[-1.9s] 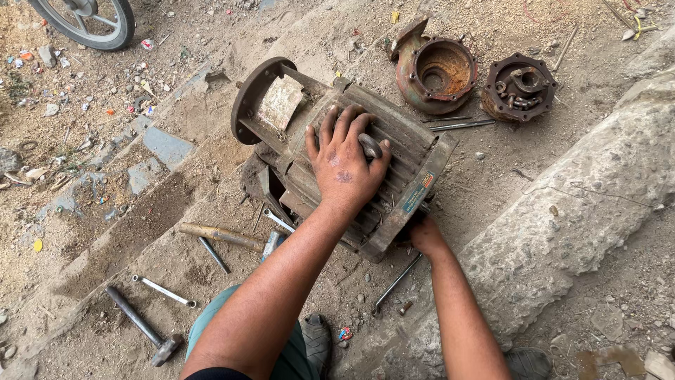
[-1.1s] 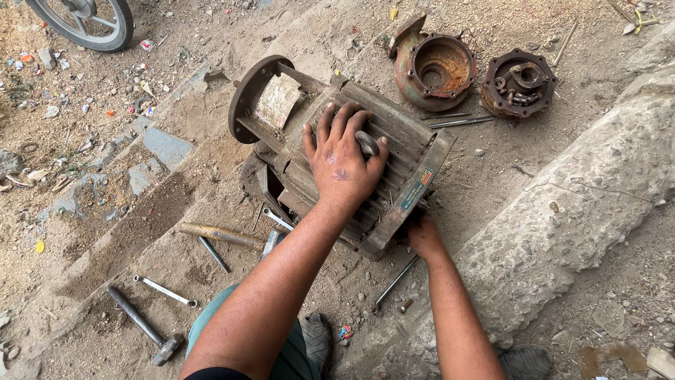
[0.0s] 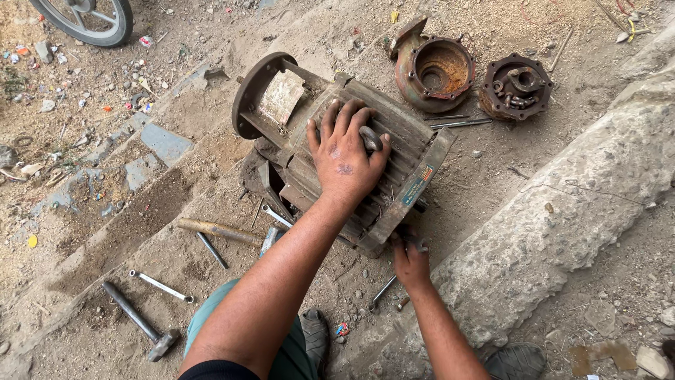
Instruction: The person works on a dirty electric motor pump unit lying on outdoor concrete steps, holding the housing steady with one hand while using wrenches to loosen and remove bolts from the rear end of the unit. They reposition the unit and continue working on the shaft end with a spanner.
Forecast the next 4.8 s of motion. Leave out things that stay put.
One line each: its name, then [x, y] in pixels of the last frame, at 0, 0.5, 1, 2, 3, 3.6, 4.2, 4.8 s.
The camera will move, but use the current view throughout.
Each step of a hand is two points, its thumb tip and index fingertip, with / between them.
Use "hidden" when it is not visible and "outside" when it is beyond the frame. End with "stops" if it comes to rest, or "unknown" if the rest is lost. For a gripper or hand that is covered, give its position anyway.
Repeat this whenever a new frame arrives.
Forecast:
silver open-ended spanner: [412, 242] [377, 259] [376, 260] [373, 264] [376, 259] [402, 226] [399, 224] [396, 222]
right hand: [397, 235]/[391, 229] [374, 256]/[378, 250] [374, 253]/[379, 253] [369, 256]/[376, 255] [363, 265]/[358, 262] [388, 226]/[383, 226] [374, 229]/[377, 214] [379, 221]/[372, 224]

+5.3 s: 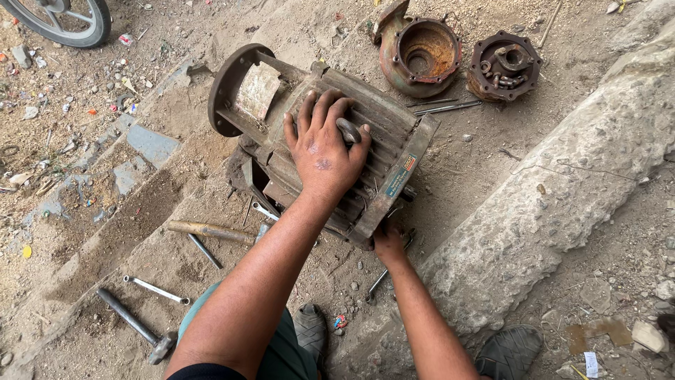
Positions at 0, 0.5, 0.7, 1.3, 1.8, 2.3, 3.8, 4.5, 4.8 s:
silver open-ended spanner: [389, 214] [402, 232] [408, 241] [407, 222] [378, 251] [406, 216] [372, 253] [412, 214] [406, 218]
right hand: [376, 219]/[368, 220] [364, 244]/[380, 217] [403, 227]/[414, 229] [397, 220]/[388, 217] [373, 243]/[379, 243] [406, 212]/[397, 218] [371, 265]/[368, 249] [402, 214]/[397, 223] [394, 219]/[392, 229]

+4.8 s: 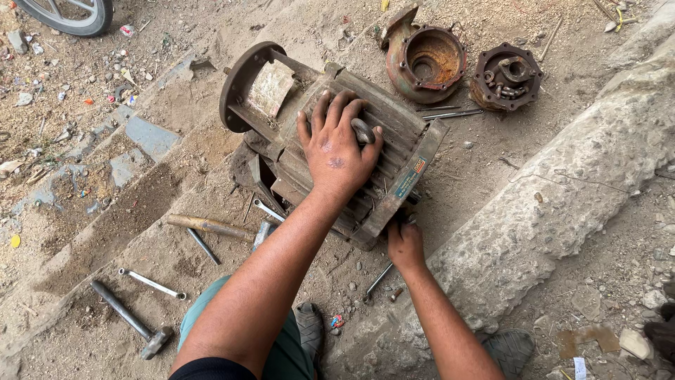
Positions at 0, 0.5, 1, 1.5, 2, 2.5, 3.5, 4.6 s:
silver open-ended spanner: [405, 221] [402, 220] [368, 262] [374, 268] [410, 217] [405, 219] [355, 264] [413, 201]
right hand: [393, 221]/[391, 231] [391, 218]/[385, 228] [366, 255]/[367, 247] [375, 264]/[373, 249] [415, 209]/[404, 225] [409, 211]/[398, 218] [359, 275]/[353, 263] [401, 203]/[393, 197]

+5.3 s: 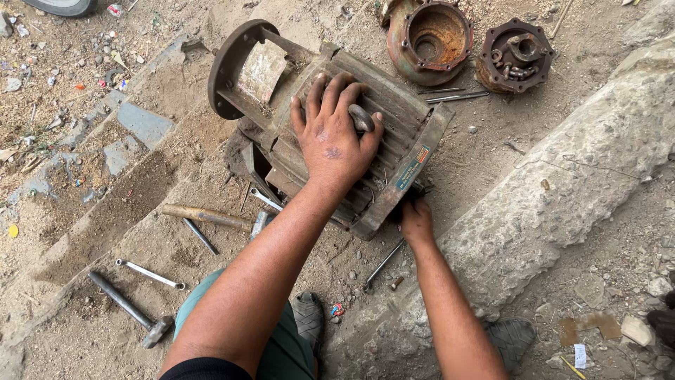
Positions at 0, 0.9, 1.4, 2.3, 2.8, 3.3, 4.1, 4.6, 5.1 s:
silver open-ended spanner: [416, 195] [405, 230] [417, 193] [387, 227] [390, 244] [413, 195] [411, 185] [413, 190] [393, 235]
right hand: [407, 200]/[397, 200] [400, 226]/[399, 226] [413, 195]/[402, 195] [379, 231]/[384, 236] [387, 248]/[385, 242] [414, 188]/[405, 185] [400, 183]/[396, 179] [406, 193]/[398, 182] [381, 228]/[380, 224]

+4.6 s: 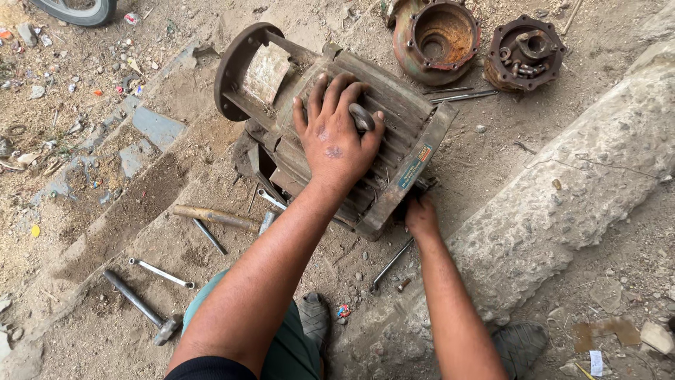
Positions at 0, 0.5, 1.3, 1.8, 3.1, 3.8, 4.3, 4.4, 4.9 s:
silver open-ended spanner: [421, 191] [400, 236] [413, 204] hidden [421, 197] [407, 215] [397, 227] [408, 206] [410, 204]
right hand: [413, 194]/[406, 183] [388, 229]/[387, 225] [421, 192]/[410, 197] [412, 187]/[411, 172] [425, 190]/[410, 194] [417, 192]/[411, 185] [407, 222]/[398, 229] [420, 195]/[412, 202] [408, 182]/[404, 180]

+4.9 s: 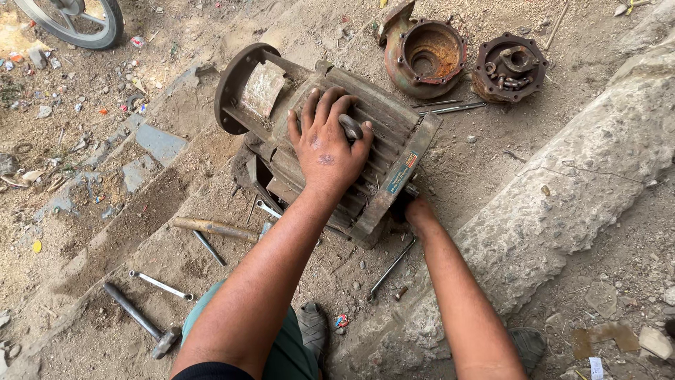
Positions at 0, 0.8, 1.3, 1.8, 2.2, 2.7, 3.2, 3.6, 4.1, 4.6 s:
silver open-ended spanner: [406, 213] [408, 208] [408, 208] [406, 219] [417, 188] [405, 221] [407, 236] [421, 192] [410, 221] [420, 241]
right hand: [404, 192]/[400, 190] [398, 201]/[390, 200] [398, 206]/[392, 215] [417, 206]/[407, 213] [410, 199]/[410, 189] [396, 218]/[388, 225] [410, 231]/[405, 231] [413, 184]/[405, 179] [414, 200]/[405, 203] [416, 237]/[418, 239]

